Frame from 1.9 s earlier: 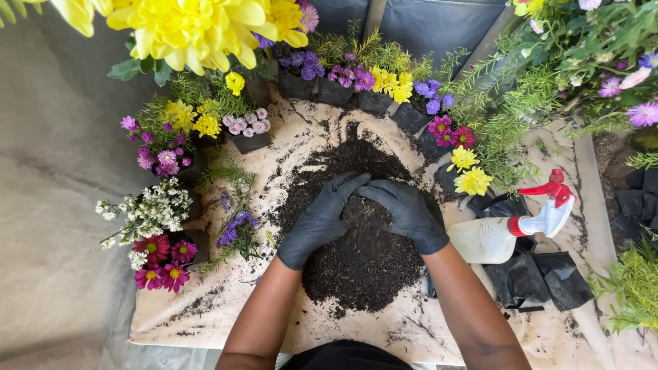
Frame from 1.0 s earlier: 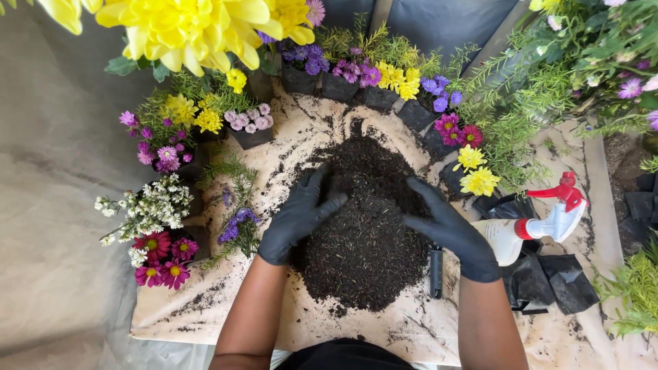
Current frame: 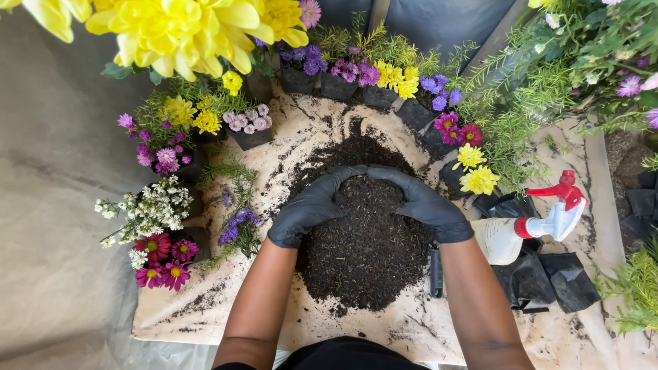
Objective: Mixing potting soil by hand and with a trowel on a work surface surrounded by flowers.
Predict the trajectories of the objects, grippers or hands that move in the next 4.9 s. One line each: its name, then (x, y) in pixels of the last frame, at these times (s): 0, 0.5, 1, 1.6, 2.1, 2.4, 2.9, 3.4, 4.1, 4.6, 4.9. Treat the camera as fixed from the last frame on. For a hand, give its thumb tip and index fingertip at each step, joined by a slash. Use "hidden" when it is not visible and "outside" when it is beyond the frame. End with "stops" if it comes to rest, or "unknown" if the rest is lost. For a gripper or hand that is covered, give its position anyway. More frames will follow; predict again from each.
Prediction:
left hand: (360, 218)/(369, 170) (352, 236)/(331, 176) (357, 202)/(340, 162) (366, 210)/(349, 168) (362, 225)/(359, 177) (360, 249)/(364, 190) (351, 260)/(361, 205) (344, 276)/(357, 207) (326, 221)/(325, 223) (319, 228)/(301, 254) (314, 231)/(313, 247)
right hand: (384, 210)/(369, 169) (403, 231)/(398, 191) (372, 207)/(377, 167) (368, 201)/(373, 170) (378, 217)/(370, 182) (380, 238)/(376, 210) (382, 245)/(369, 211) (389, 256)/(367, 219) (405, 245)/(407, 242) (412, 250)/(408, 270) (413, 204)/(408, 195)

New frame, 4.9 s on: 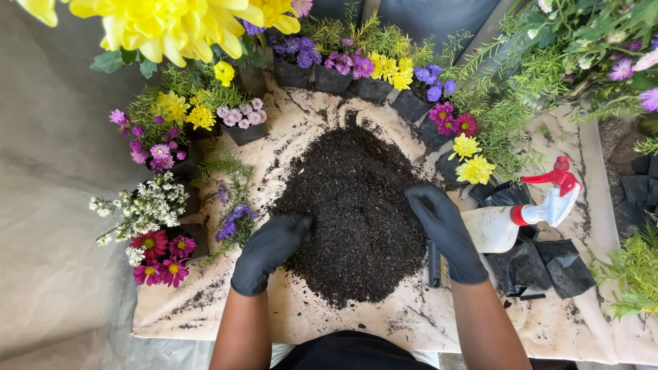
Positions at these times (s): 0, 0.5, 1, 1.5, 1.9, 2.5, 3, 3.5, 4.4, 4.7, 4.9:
black hand trowel: (434, 247) (434, 247) (434, 247) (434, 247) (435, 221) (448, 214) (448, 216) (415, 179) (394, 134) (383, 125) (376, 134)
left hand: (311, 225)/(310, 242) (283, 178)/(296, 170) (327, 219)/(335, 193) (357, 304)/(369, 290) (366, 329)/(377, 318) (345, 296)/(330, 257) (309, 221)/(286, 192) (329, 194)/(314, 169) (350, 142)/(328, 124) (354, 135)/(340, 117) (348, 140)/(355, 136)
right hand: (409, 197)/(404, 187) (349, 177)/(348, 159) (409, 250)/(396, 221) (458, 310)/(444, 280) (431, 262)/(423, 247) (442, 255)/(460, 226) (442, 252)/(457, 221) (415, 207)/(417, 183) (409, 159)/(413, 125) (402, 153)/(406, 117) (402, 158)/(396, 127)

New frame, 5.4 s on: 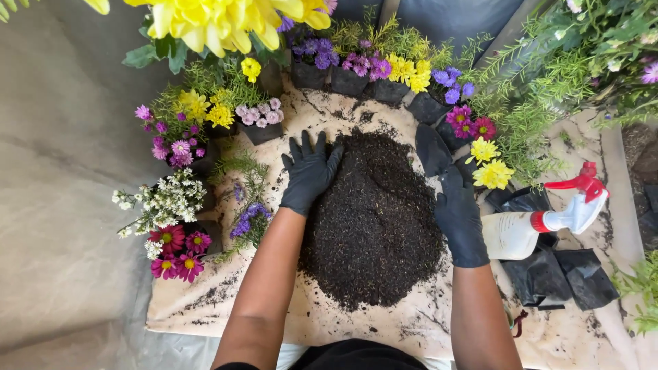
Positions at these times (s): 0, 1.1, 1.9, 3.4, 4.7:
black hand trowel: (436, 165) (418, 169) (364, 137) (323, 162) (469, 251)
left hand: (342, 148)/(324, 134) (381, 210)/(370, 175) (404, 230)/(399, 198) (402, 232)/(398, 198) (323, 202)/(312, 176)
right hand: (441, 193)/(445, 171) (427, 197)/(435, 175) (388, 149)/(374, 131) (347, 156)/(334, 154) (470, 297)/(475, 266)

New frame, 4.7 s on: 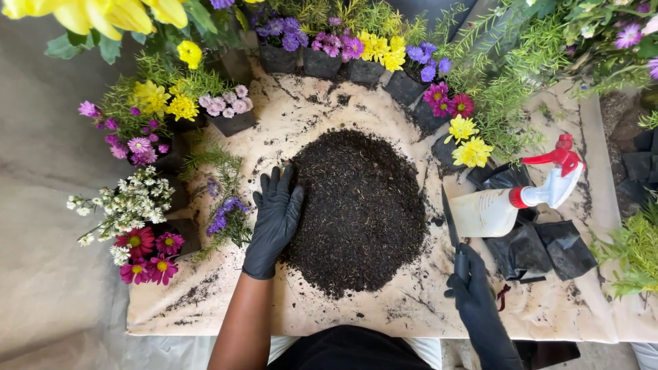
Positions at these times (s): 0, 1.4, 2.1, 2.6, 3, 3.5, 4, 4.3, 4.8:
black hand trowel: (452, 230) (384, 210) (430, 185) (406, 174) (381, 193) (380, 201) (418, 200) (432, 201) (425, 178)
left hand: (300, 191)/(289, 165) (323, 189)/(315, 164) (337, 199)/(327, 171) stops
right hand: (454, 276)/(458, 244) (392, 247)/(388, 223) (439, 208)/(435, 200) (423, 194)/(412, 182) (397, 222)/(395, 198) (394, 237)/(390, 212) (429, 232)/(426, 212) (436, 223)/(432, 211) (417, 196)/(431, 183)

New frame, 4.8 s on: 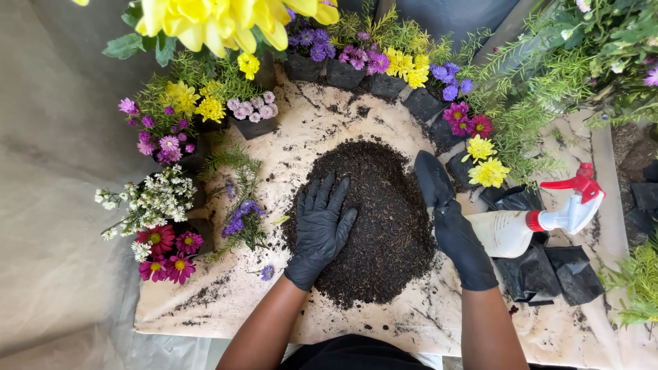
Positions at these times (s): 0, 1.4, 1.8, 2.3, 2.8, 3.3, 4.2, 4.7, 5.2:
black hand trowel: (438, 193) (399, 208) (396, 224) (402, 220) (394, 214) (390, 194) (388, 217) (385, 229) (410, 243)
left hand: (354, 211)/(348, 179) (351, 215)/(344, 180) (349, 216)/(344, 183) (344, 217)/(342, 181) (343, 219)/(332, 182) (343, 218)/(331, 180) (339, 219)/(332, 181) stops
right hand: (429, 211)/(443, 198) (420, 227)/(417, 209) (416, 238)/(411, 222) (423, 231)/(414, 216) (415, 223)/(407, 209) (414, 206)/(408, 189) (407, 228)/(401, 212) (409, 244)/(399, 226) (433, 255)/(419, 238)

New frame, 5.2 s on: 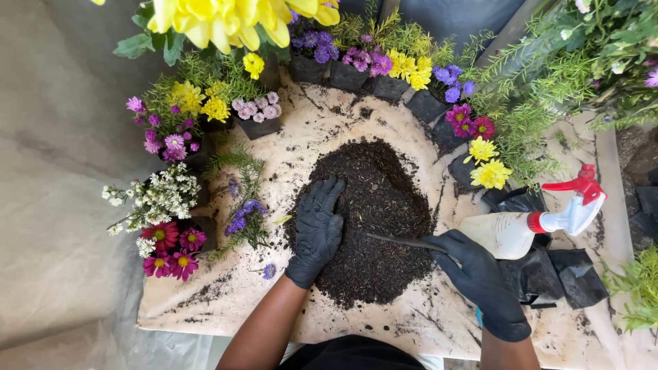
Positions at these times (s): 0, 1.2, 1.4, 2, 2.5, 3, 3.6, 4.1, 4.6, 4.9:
black hand trowel: (412, 243) (405, 237) (406, 235) (408, 234) (404, 238) (402, 234) (404, 233) (434, 244) (401, 203) (403, 236)
right hand: (435, 254)/(421, 237) (423, 244)/(411, 229) (424, 242)/(413, 229) (425, 238)/(412, 226) (420, 240)/(408, 229) (418, 238)/(406, 229) (422, 238)/(411, 228) (423, 269)/(437, 236) (406, 238)/(401, 217) (417, 244)/(409, 232)

